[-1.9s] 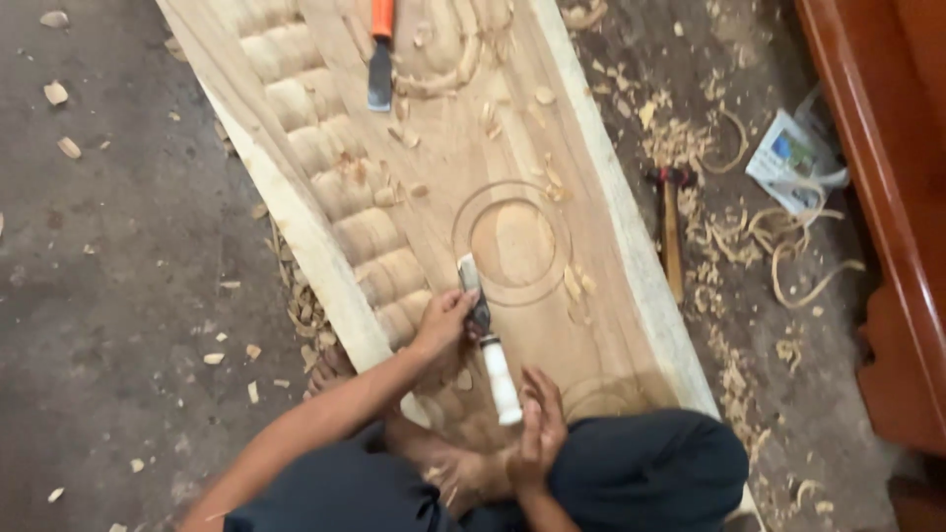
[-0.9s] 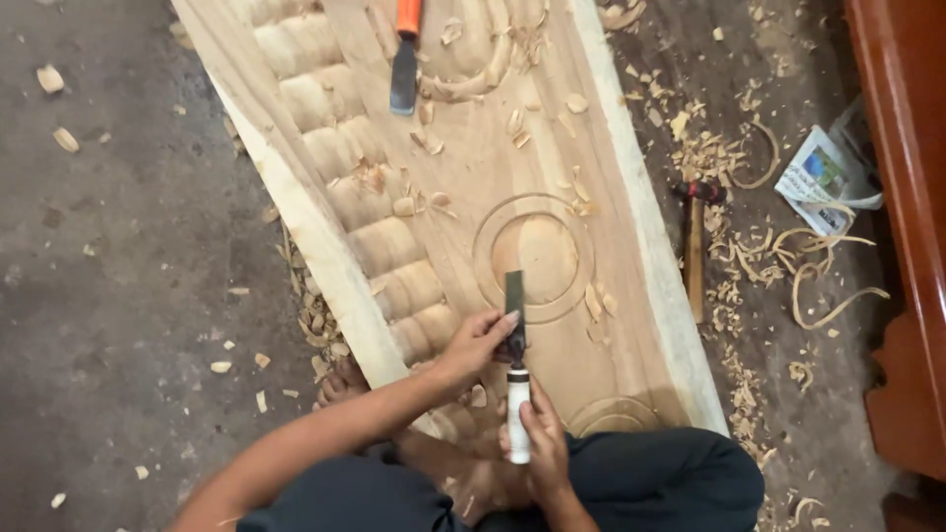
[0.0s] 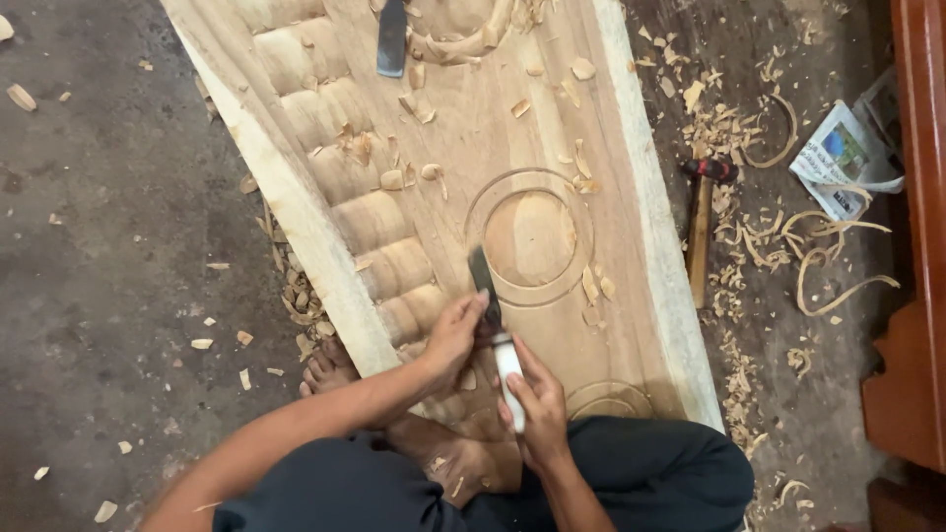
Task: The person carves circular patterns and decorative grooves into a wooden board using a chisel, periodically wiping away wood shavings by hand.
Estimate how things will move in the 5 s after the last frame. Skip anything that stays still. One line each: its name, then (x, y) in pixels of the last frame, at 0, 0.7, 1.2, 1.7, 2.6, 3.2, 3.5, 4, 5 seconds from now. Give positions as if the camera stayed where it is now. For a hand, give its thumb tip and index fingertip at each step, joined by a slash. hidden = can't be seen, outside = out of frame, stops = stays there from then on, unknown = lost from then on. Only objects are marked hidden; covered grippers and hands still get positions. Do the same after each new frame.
white-handled chisel: (500, 337) (502, 358) (499, 346) (490, 340) (507, 359) (508, 361) (505, 345) (504, 315) (500, 347)
left hand: (485, 294)/(497, 309) (486, 317)/(496, 333) (485, 301)/(496, 314) (482, 297)/(493, 310) (498, 320)/(500, 339) (497, 315)/(502, 333) (496, 304)/(499, 324) (492, 253)/(498, 274) (491, 301)/(499, 321)
right hand: (508, 379)/(514, 337) (509, 398)/(516, 356) (505, 380)/(512, 339) (515, 393)/(530, 356) (519, 397)/(521, 360) (516, 394)/(519, 357) (515, 382)/(518, 345) (507, 340)/(515, 304) (504, 384)/(513, 342)

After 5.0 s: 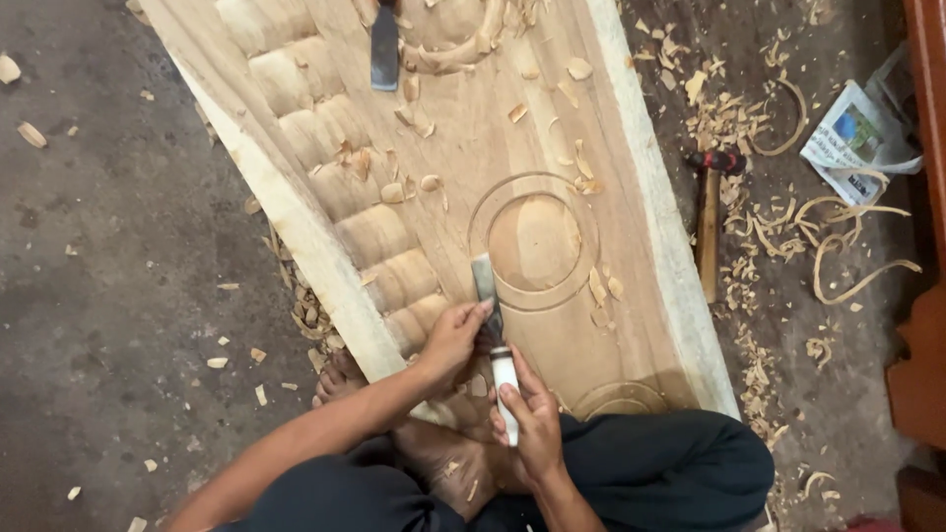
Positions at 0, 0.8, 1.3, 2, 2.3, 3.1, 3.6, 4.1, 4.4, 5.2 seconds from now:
white-handled chisel: (498, 349) (513, 319) (495, 337) (505, 333) (489, 330) (484, 317) (481, 337) (499, 358) (497, 344) (496, 315)
left hand: (488, 302)/(497, 322) (505, 268)/(517, 289) (482, 292)/(493, 314) (496, 287)/(508, 308) (479, 282)/(492, 305) (474, 275)/(487, 295) (467, 278)/(477, 297) (494, 312)/(489, 332) (490, 303)/(488, 322) (487, 272)/(485, 297)
right hand: (502, 386)/(511, 343) (517, 366)/(532, 320) (496, 379)/(508, 336) (497, 379)/(517, 335) (488, 369)/(505, 328) (482, 362)/(500, 319) (485, 370)/(497, 342) (507, 388)/(509, 350) (508, 384)/(507, 349) (505, 354)/(506, 319)

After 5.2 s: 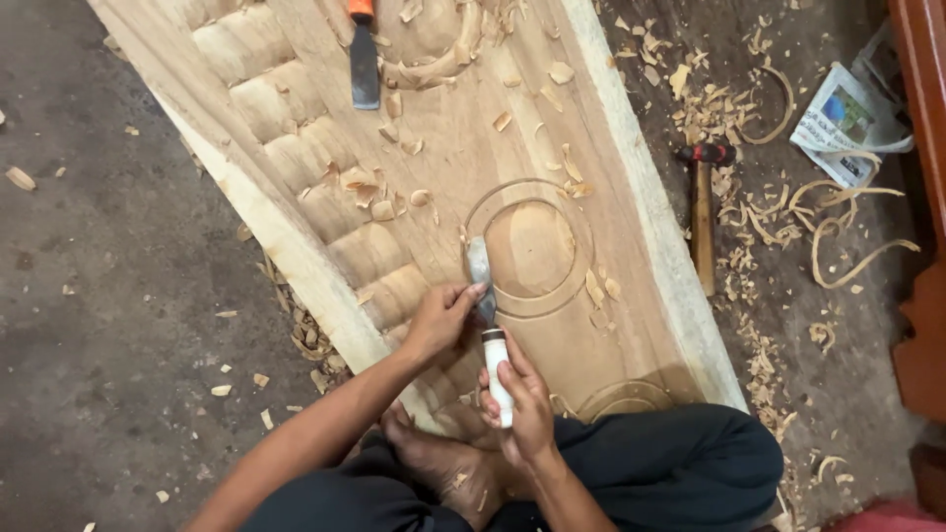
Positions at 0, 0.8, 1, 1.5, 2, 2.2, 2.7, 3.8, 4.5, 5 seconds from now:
white-handled chisel: (491, 331) (489, 337) (490, 335) (503, 210) (480, 346) (479, 344) (493, 270) (474, 327) (489, 358) (487, 340)
left hand: (480, 288)/(479, 312) (478, 292)/(481, 316) (478, 291)/(482, 315) (488, 181)/(503, 200) (470, 302)/(485, 321) (469, 294)/(483, 312) (489, 222)/(502, 240) (467, 282)/(481, 300) (483, 317)/(477, 338) (481, 301)/(475, 327)
right hand: (502, 371)/(501, 334) (498, 377)/(502, 338) (497, 372)/(501, 333) (502, 273)/(514, 232) (483, 378)/(497, 336) (480, 374)/(494, 331) (487, 322)/(499, 283) (471, 363)/(490, 322) (502, 393)/(500, 355) (500, 379)/(496, 345)

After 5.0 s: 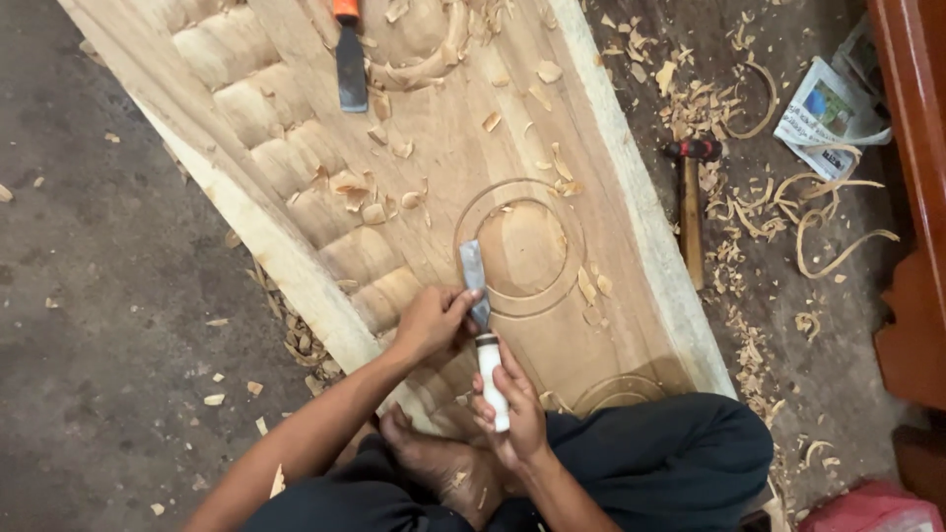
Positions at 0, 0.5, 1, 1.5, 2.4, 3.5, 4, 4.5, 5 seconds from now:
white-handled chisel: (485, 335) (482, 331) (509, 285) (473, 336) (472, 314) (469, 331) (466, 328) (469, 323) (472, 305)
left hand: (477, 297)/(472, 323) (475, 282)/(474, 306) (499, 240)/(504, 263) (464, 289)/(464, 317) (465, 254)/(471, 275) (463, 284)/(475, 301) (463, 281)/(474, 299) (465, 278)/(478, 297) (463, 263)/(478, 277)
right hand: (498, 374)/(494, 340) (494, 360)/(492, 324) (508, 326)/(515, 285) (481, 372)/(484, 334) (476, 340)/(481, 304) (467, 362)/(480, 321) (467, 361)/(483, 319) (468, 355)/(483, 314) (470, 344)/(490, 297)

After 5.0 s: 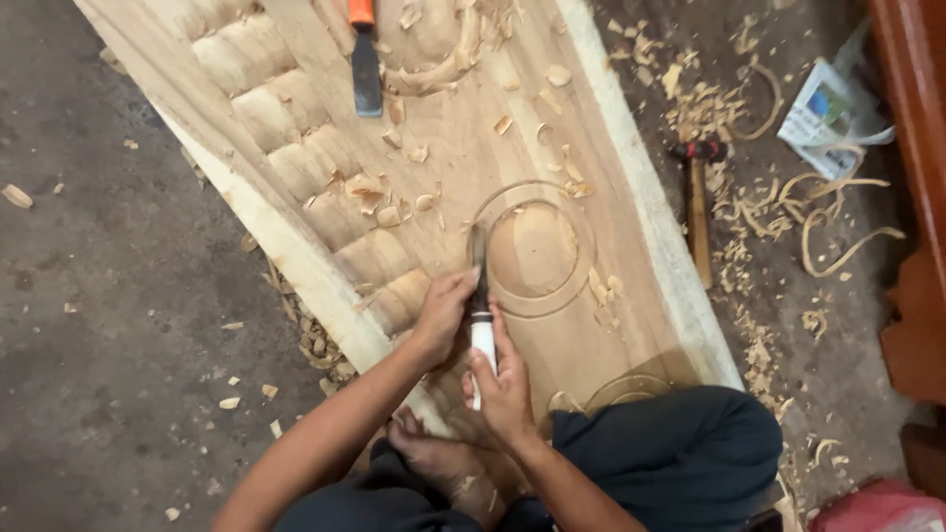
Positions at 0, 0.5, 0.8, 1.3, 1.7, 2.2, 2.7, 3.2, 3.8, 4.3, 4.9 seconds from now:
white-handled chisel: (480, 315) (578, 330) (519, 329) (513, 328) (511, 322) (506, 309) (575, 240) (609, 273) (581, 198) (576, 193) (559, 197)
orange-handled chisel: (364, 35) (364, 35) (364, 35) (364, 35) (364, 35) (364, 35) (364, 35) (364, 35) outside outside outside
left hand: (470, 273)/(486, 287) (483, 327)/(483, 279) (502, 322)/(503, 316) (508, 304)/(493, 319) (507, 296)/(494, 319) (503, 282)/(498, 298) (564, 214)/(565, 224) (288, 301)/(266, 259) (340, 31)/outside outside (111, 22)/outside
right hand: (478, 354)/(498, 306) (551, 382)/(580, 335) (530, 376)/(543, 335) (527, 368)/(530, 334) (524, 362)/(528, 328) (517, 350)/(523, 317) (556, 296)/(587, 256) (582, 311)/(607, 286) (548, 237)/(555, 217) (545, 225)/(555, 207) (501, 212)/(550, 217)

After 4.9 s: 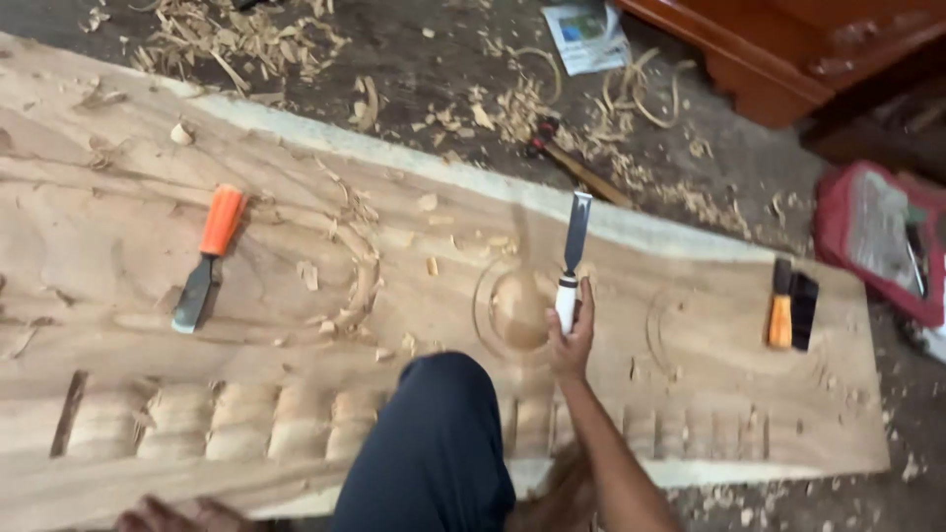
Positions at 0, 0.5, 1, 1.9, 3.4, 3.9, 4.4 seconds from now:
white-handled chisel: (571, 266) (577, 359) (595, 374) (598, 379) (588, 390) (594, 389) (584, 376)
left hand: (209, 481)/(164, 484) (164, 486)/(147, 465) (592, 428)/(559, 411) (567, 347)/(580, 356) (568, 347)/(573, 358) (577, 353)/(575, 368) (563, 343)/(568, 352)
right hand: (547, 312)/(577, 283) (548, 391)/(564, 375) (594, 408)/(588, 378) (625, 403)/(604, 377) (594, 432)/(589, 398) (613, 413)/(597, 385) (603, 401)/(588, 374)

